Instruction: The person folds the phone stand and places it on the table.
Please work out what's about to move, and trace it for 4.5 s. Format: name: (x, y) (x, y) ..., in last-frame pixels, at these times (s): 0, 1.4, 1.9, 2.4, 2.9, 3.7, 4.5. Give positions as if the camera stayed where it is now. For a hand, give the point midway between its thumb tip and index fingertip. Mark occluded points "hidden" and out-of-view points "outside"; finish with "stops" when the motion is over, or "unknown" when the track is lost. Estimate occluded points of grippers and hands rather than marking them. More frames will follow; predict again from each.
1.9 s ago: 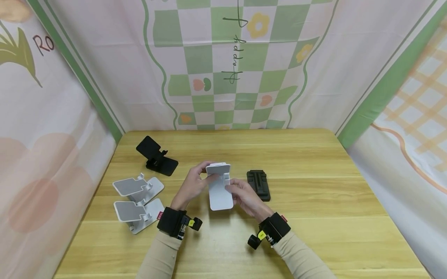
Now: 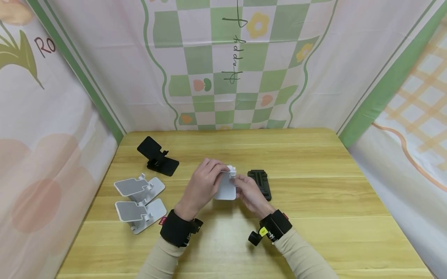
left hand: (233, 173) (236, 186) (236, 190) (236, 190) (234, 189) (222, 174) (225, 177)
right hand: (237, 181) (241, 174) (241, 173) (240, 174) stops

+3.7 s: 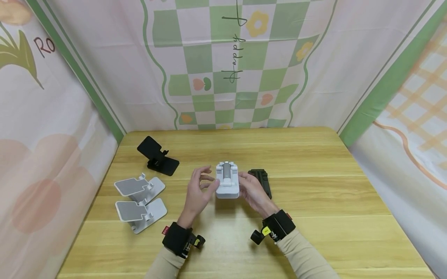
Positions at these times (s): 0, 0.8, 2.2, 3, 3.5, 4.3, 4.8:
white folding phone stand: (228, 180) (227, 181) (228, 182) (228, 183) (229, 183) (227, 185) (229, 189)
left hand: (222, 174) (225, 176) (227, 178) (228, 180) (229, 182) (227, 184) (228, 187)

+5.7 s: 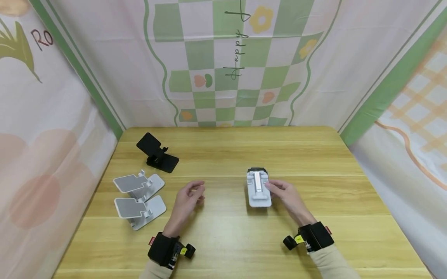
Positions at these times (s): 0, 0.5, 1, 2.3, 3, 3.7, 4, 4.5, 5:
white folding phone stand: (258, 189) (274, 184) (280, 181) stops
left hand: (210, 185) (198, 186) (185, 190) (129, 198) (131, 203) (133, 205) (132, 208) (132, 207) (137, 206)
right hand: (274, 184) (291, 178) (297, 176) (297, 176) (297, 178) (297, 178) (297, 179) (298, 179) (301, 170)

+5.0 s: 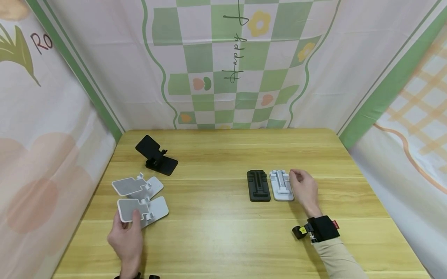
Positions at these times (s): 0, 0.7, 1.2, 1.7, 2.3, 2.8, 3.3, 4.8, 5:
white folding phone stand: (143, 211) (158, 205) (172, 192) (187, 186) (199, 183) (209, 188) (213, 192) (217, 197) (217, 196)
left hand: (135, 209) (150, 201) (167, 188) (183, 178) (198, 173) (210, 176) (216, 179) (224, 182) (225, 182)
right hand: (300, 172) (292, 167) (282, 169) (264, 172) (248, 173) (232, 183) (229, 184) (228, 189) (228, 189)

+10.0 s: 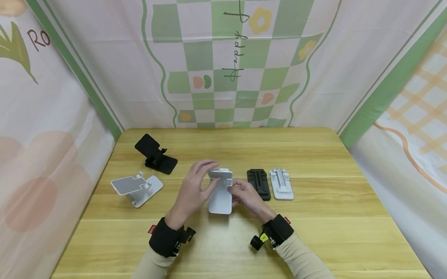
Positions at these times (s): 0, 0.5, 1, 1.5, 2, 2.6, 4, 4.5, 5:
left hand: (226, 174) (227, 177) (223, 177) (222, 178) (224, 184) (224, 188) (229, 196) stops
right hand: (234, 190) (236, 190) (235, 191) (234, 189) (236, 187) (237, 185) (239, 183) stops

